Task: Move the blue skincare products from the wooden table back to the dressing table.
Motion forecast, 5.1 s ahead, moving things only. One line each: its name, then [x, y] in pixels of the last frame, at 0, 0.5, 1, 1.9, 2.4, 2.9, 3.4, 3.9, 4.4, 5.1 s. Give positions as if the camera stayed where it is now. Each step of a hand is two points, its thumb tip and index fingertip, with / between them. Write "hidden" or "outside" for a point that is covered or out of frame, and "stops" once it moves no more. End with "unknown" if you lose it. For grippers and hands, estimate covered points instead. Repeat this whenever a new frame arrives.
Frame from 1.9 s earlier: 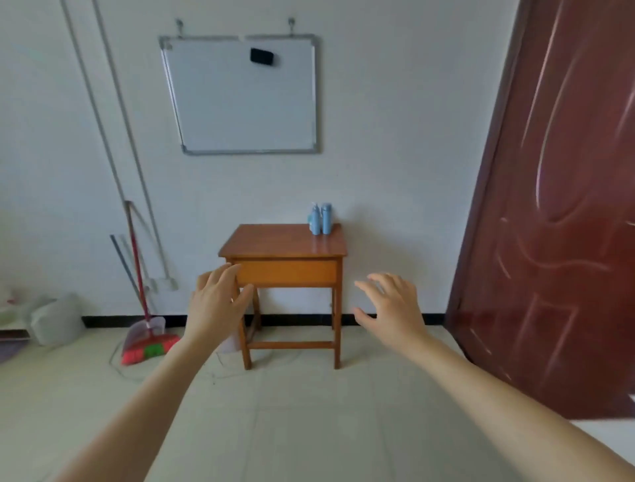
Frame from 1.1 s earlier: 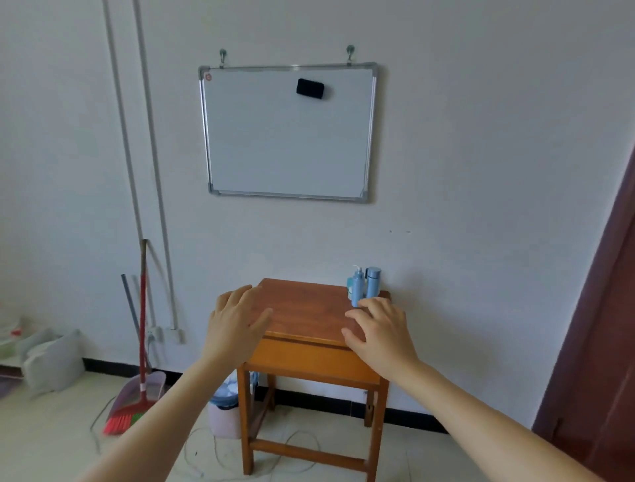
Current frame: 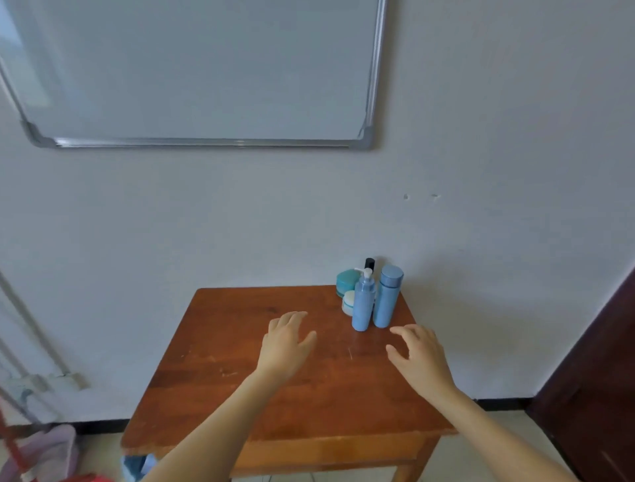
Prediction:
blue pump bottle: [363, 302] [363, 302] [364, 299] [366, 294] [433, 422] hidden hidden hidden hidden hidden
blue bottle with wide cap: [387, 296] [387, 296] [388, 291] [419, 307] outside hidden hidden hidden hidden hidden
left hand: [313, 326]/[305, 304] [368, 301]/[350, 279] [373, 300]/[363, 286] [375, 304]/[370, 281] [438, 447]/[451, 418] unknown
right hand: [387, 341]/[389, 324] [384, 284]/[393, 260] [375, 291]/[386, 263] [406, 305]/[432, 274] outside unknown

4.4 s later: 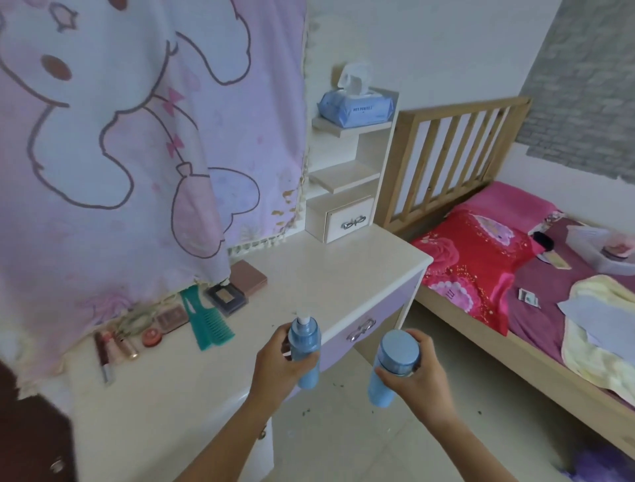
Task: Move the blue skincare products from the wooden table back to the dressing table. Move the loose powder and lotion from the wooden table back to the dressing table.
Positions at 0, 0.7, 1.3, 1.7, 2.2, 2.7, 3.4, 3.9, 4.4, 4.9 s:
blue pump bottle: [305, 350] [290, 257] [273, 227] [276, 222] stops
blue bottle with wide cap: [393, 366] [339, 261] [306, 220] [303, 211] [302, 216] stops
left hand: [316, 355]/[303, 326] [302, 257]/[286, 245] [280, 230]/[267, 219] [286, 225]/[271, 220] [288, 229]/[270, 228] [260, 281]/[239, 285] outside unknown
right hand: [374, 373]/[397, 336] [328, 267]/[338, 243] [298, 227]/[304, 209] [293, 213]/[302, 201] [305, 233]/[307, 223] [279, 260]/[267, 245] outside unknown

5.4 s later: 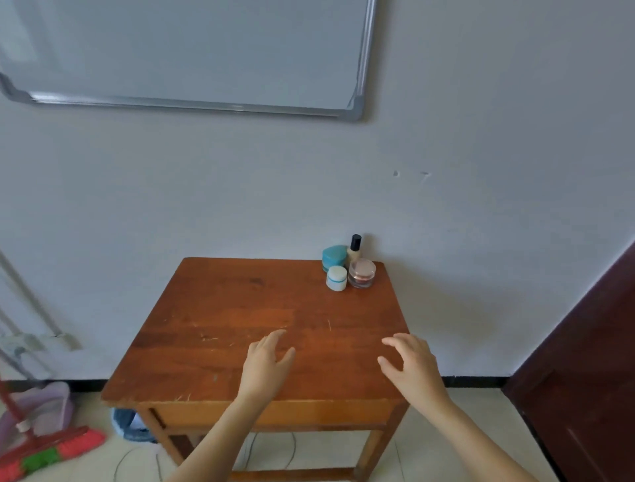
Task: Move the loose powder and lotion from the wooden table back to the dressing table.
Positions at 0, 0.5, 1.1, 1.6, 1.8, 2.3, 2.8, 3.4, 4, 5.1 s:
small white jar with blue band: [336, 278] [336, 278] [338, 277] [350, 264] [360, 266] [408, 334] outside hidden hidden hidden
pink loose powder jar: [361, 273] [361, 273] [358, 272] [386, 273] [403, 288] [451, 399] hidden hidden hidden hidden
left hand: [291, 342]/[283, 322] [319, 295]/[310, 282] [346, 279]/[330, 264] [362, 268]/[350, 252] [371, 274]/[364, 253] [412, 356]/[419, 318] outside unknown
right hand: [378, 354]/[381, 336] [363, 280]/[368, 266] [351, 282]/[355, 263] [374, 283]/[383, 263] [389, 300]/[404, 276] [424, 396]/[462, 377] unknown

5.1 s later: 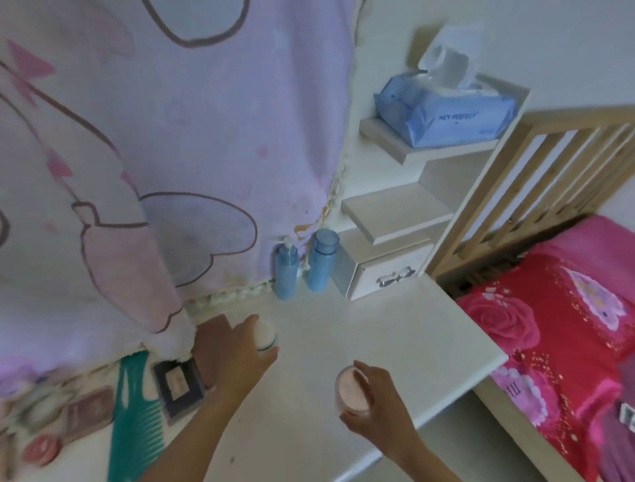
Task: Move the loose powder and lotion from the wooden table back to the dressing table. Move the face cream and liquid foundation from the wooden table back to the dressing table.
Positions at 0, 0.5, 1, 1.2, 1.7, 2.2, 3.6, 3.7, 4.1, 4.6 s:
small white jar with blue band: [264, 335] [253, 313] stops
pink loose powder jar: [352, 391] [318, 336] [281, 312] [275, 311] [285, 317] stops
left hand: [278, 337]/[256, 309] [266, 347]/[243, 313] [230, 357]/[203, 343] [225, 386]/[192, 372] outside unknown
right hand: [341, 415]/[352, 352] [313, 356]/[311, 319] [277, 334]/[281, 301] [268, 332]/[274, 301] [207, 395]/[196, 363] unknown

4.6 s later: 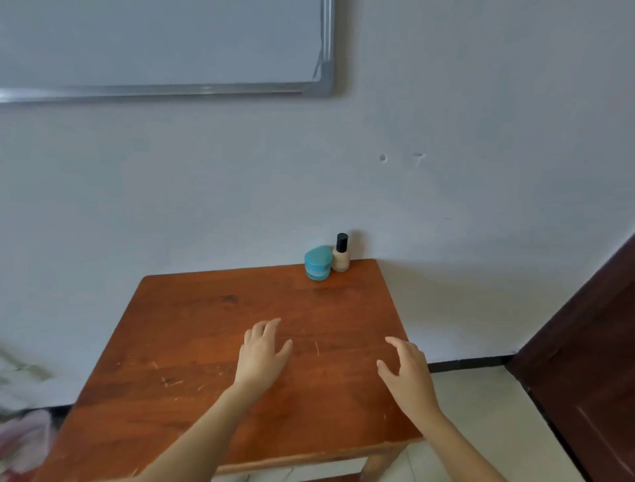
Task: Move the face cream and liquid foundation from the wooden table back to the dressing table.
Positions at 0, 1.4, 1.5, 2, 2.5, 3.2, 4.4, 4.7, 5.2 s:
teal face cream jar: [317, 262] [321, 267] [319, 275] [316, 281] [311, 342] hidden hidden hidden hidden
foundation bottle with black cap: [340, 254] [348, 254] [354, 252] [369, 275] [347, 366] hidden hidden hidden hidden
left hand: [289, 334]/[276, 311] [331, 274]/[310, 253] [331, 283]/[310, 259] [330, 293]/[312, 261] [317, 365]/[316, 316] unknown
right hand: [377, 354]/[385, 332] [338, 266]/[341, 257] [343, 267]/[346, 256] [358, 291]/[361, 275] [337, 385]/[345, 366] unknown

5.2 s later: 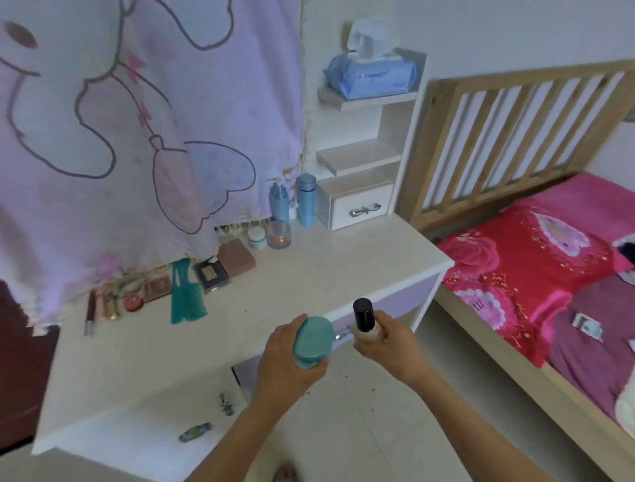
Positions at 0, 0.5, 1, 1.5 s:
teal face cream jar: [314, 341] [292, 235] [274, 249] [270, 249]
foundation bottle with black cap: [366, 322] [331, 221] [321, 220] [304, 221]
left hand: [328, 361]/[307, 313] [304, 243]/[286, 221] [282, 253]/[260, 238] [290, 267]/[264, 247]
right hand: [356, 338]/[361, 331] [324, 235]/[327, 226] [319, 230]/[322, 224] [298, 227]/[303, 224]

